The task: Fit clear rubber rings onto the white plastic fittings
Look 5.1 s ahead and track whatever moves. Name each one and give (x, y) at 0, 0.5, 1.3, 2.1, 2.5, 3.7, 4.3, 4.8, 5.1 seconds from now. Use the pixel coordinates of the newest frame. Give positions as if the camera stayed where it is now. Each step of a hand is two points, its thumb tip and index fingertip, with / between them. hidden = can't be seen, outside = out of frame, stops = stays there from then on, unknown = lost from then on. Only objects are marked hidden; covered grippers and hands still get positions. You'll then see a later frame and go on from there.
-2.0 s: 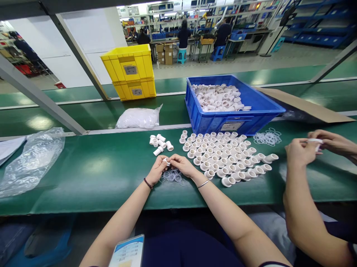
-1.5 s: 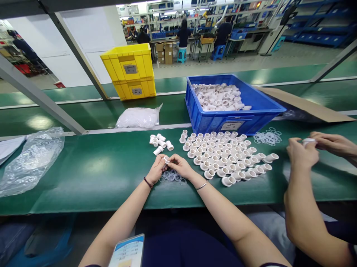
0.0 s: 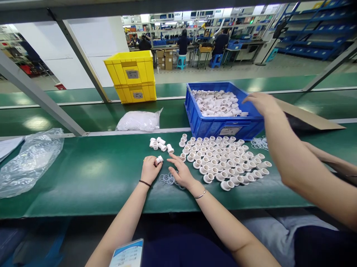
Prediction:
white plastic fitting: (158, 160) (155, 157) (161, 162) (166, 168) (168, 171) (166, 163) (166, 162) (169, 157) (177, 148)
clear rubber ring: hidden hidden (171, 168) (169, 168) (171, 169) (167, 163) (167, 161) hidden hidden
left hand: (161, 162)/(158, 165) (158, 159)/(156, 152) (165, 164)/(164, 159) (170, 169)/(170, 165) (172, 174)/(170, 169) (165, 163)/(166, 162) (165, 162)/(166, 159) (165, 162)/(165, 156) (161, 159)/(162, 155)
right hand: (171, 168)/(168, 160) (173, 170)/(172, 171) (173, 166)/(171, 168) (172, 164)/(170, 165) (172, 163)/(170, 162) (169, 168)/(166, 165) (171, 164)/(168, 163) (171, 163)/(170, 156) (177, 149)/(176, 146)

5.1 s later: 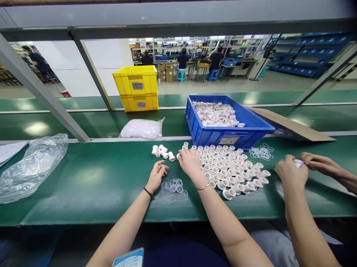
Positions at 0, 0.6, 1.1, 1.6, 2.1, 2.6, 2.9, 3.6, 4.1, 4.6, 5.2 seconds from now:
white plastic fitting: (171, 156) (171, 156) (171, 156) (174, 154) (173, 170) (160, 169) (165, 170) (160, 166) (171, 166) stops
clear rubber ring: hidden hidden hidden hidden hidden hidden hidden (165, 183) (173, 167) stops
left hand: (164, 166)/(164, 162) (166, 169)/(167, 168) (167, 170)/(168, 168) (168, 169)/(165, 161) (166, 170)/(163, 159) (162, 168)/(160, 162) (167, 168)/(166, 166) (162, 165)/(162, 164) (172, 167)/(172, 166) (176, 169)/(173, 165) (175, 169)/(174, 167)
right hand: (179, 156)/(178, 154) (167, 166)/(170, 154) (170, 163)/(171, 152) (170, 168)/(168, 157) (174, 168)/(168, 165) (168, 179)/(169, 180) (166, 193)/(164, 186) (165, 183)/(165, 180) (174, 168)/(174, 169) (176, 165)/(175, 166) (175, 165)/(174, 166)

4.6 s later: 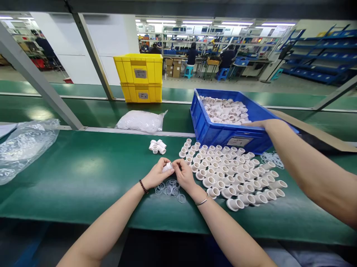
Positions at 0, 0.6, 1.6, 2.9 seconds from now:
left hand: (174, 169)/(171, 164) (173, 169)/(172, 166) (174, 175)/(175, 167) (168, 161)/(169, 162)

